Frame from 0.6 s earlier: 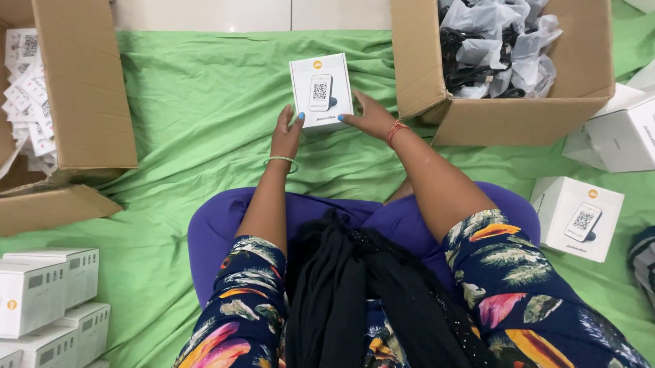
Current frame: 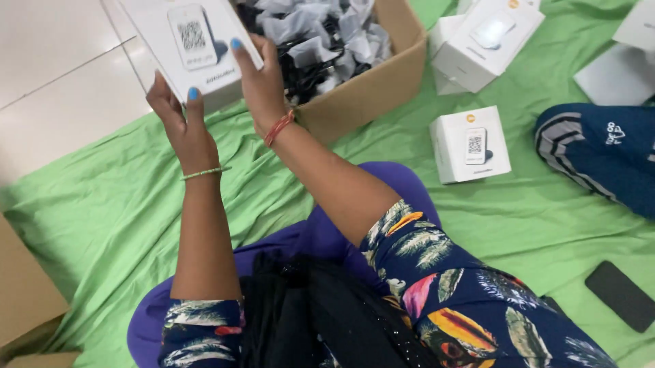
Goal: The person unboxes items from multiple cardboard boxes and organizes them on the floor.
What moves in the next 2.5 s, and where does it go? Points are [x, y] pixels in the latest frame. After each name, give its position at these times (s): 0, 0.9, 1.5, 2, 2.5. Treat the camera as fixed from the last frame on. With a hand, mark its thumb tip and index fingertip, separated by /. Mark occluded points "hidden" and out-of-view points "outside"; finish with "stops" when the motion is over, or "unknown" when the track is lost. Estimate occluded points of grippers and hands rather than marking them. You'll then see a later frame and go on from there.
left hand: [196, 94]/[169, 76] [390, 9]/outside [120, 205]/[87, 202] outside outside
right hand: [239, 51]/[245, 48] outside [184, 211]/[159, 183] outside outside

